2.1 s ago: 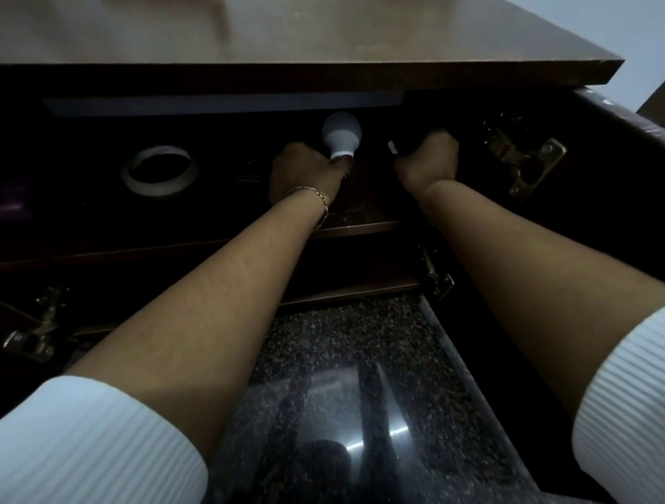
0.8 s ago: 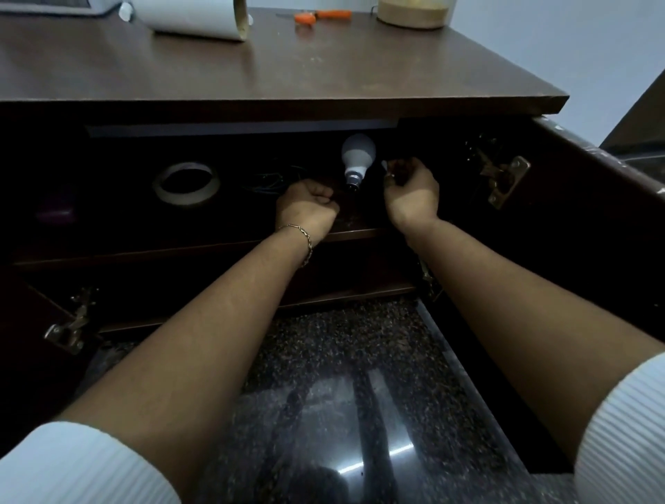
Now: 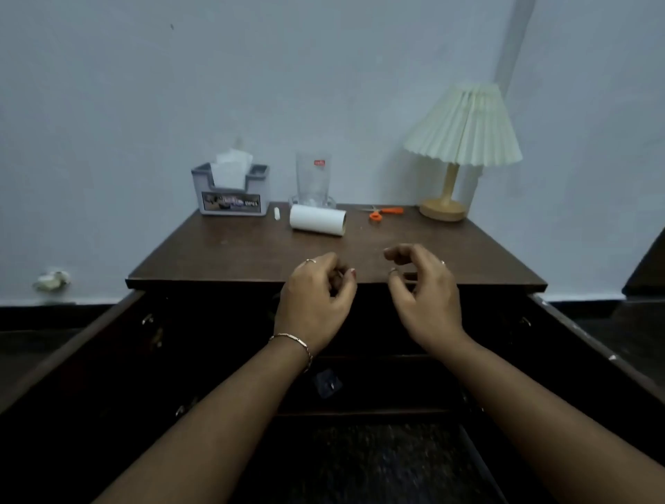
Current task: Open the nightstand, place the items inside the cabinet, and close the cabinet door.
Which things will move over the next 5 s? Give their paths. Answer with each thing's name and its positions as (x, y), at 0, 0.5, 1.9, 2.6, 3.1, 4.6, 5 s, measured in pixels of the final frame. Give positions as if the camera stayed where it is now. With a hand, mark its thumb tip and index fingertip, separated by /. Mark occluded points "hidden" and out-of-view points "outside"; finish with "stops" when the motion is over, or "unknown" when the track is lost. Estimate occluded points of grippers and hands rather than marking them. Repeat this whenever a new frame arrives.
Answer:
white chalk piece: (277, 213) (277, 213) (277, 213) (306, 234) (345, 383) hidden (386, 371)
white paper roll: (318, 219) (318, 219) (367, 199) (378, 218) (411, 397) (420, 370) (424, 371)
left hand: (351, 271)/(346, 278) (311, 247)/(289, 224) (292, 221)/(287, 224) (304, 241)/(298, 235) (341, 393)/(344, 391) unknown
right hand: (393, 269)/(386, 253) (336, 240)/(354, 215) (359, 203)/(374, 213) (373, 225)/(377, 227) (418, 394)/(410, 396) (425, 376)/(438, 378) (428, 375)/(440, 381)

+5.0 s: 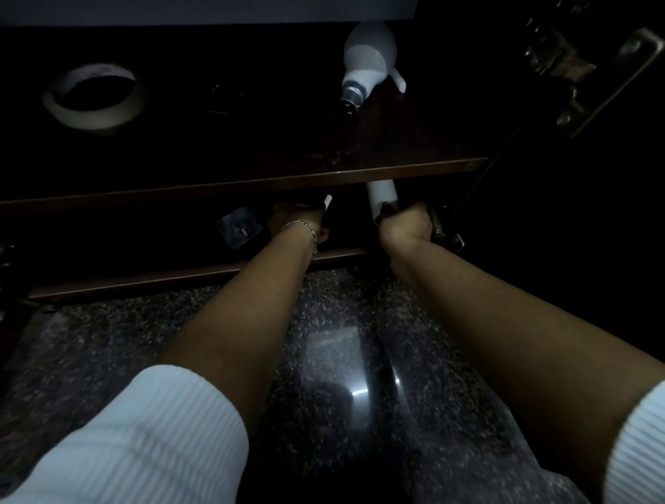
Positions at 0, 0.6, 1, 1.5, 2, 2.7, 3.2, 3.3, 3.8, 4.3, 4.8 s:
white chalk piece: outside outside outside outside outside outside outside outside outside outside (140, 285)
orange-handled scissors: outside outside outside outside outside outside outside outside outside hidden (298, 292)
left hand: (334, 192)/(322, 209) (320, 223)/(319, 220) (320, 217)/(318, 208) unknown
right hand: (389, 203)/(406, 209) (401, 226)/(406, 219) (378, 228)/(380, 206) unknown

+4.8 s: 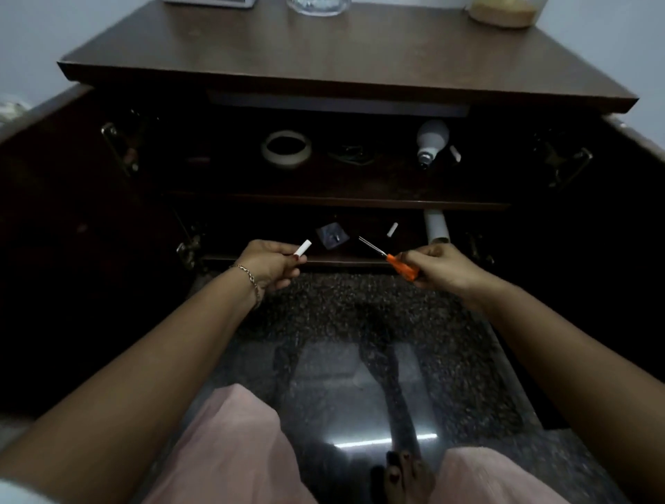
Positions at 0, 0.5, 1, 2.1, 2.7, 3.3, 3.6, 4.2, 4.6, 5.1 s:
white chalk piece: (302, 248) (269, 246) (258, 229) (267, 229) stops
orange-handled scissors: (394, 261) (313, 248) hidden (288, 229) (288, 229) (288, 229) (288, 229) (288, 229) hidden hidden
dark wooden cabinet door: (603, 249) (603, 249) (603, 249) (603, 249) (603, 249) (626, 314) (602, 322) (455, 235) (449, 207) (452, 204)
left hand: (300, 255)/(306, 247) (272, 251)/(268, 249) (264, 233)/(257, 238) (272, 251)/(270, 239) (396, 148)/(413, 124) outside outside/(635, 221) (418, 193)/(406, 194) (369, 134)/(371, 151) (383, 145)/(358, 149)
right hand: (398, 254)/(400, 273) (307, 231)/(311, 251) (287, 226)/(301, 231) (321, 252)/(317, 241) (452, 172)/(438, 150) outside outside/(663, 256) (492, 138)/(468, 165) (458, 154)/(445, 161) (428, 137)/(419, 141)

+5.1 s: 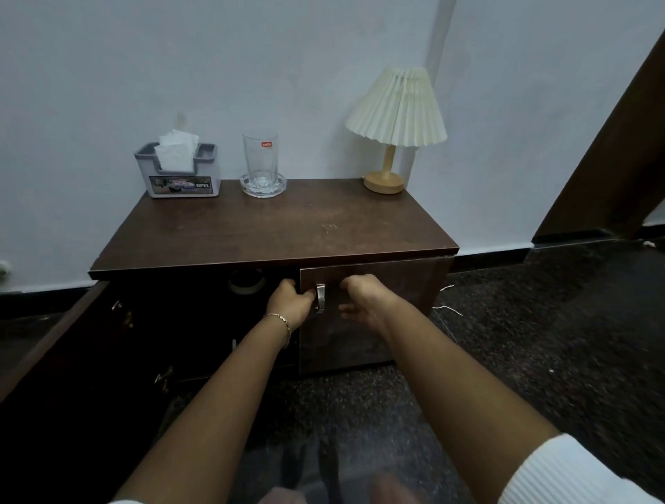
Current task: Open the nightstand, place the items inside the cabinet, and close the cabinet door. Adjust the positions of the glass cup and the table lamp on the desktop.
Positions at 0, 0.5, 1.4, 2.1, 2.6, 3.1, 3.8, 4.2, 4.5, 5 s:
dark wooden cabinet door: (73, 395) (0, 497) (180, 433) (213, 328) (216, 329) (229, 337) stops
clear glass cup with coaster: (262, 165) (262, 165) (262, 165) (262, 165) (262, 165) (262, 165) (266, 161) (283, 162) stops
left hand: (317, 289)/(301, 288) (97, 312)/(86, 298) (192, 413)/(208, 411) (274, 311)/(246, 299) (260, 302)/(226, 287) (246, 233)/(233, 220) (258, 191)/(258, 185) (274, 190)/(277, 186) (283, 193)/(272, 188) (339, 201)/(331, 194)
right hand: (344, 285)/(339, 285) (118, 346)/(132, 322) (171, 363)/(150, 353) (292, 280)/(284, 253) (282, 282)/(284, 255) (271, 230)/(290, 208) (259, 203)/(282, 181) (267, 200)/(296, 182) (273, 204)/(297, 181) (362, 180)/(371, 174)

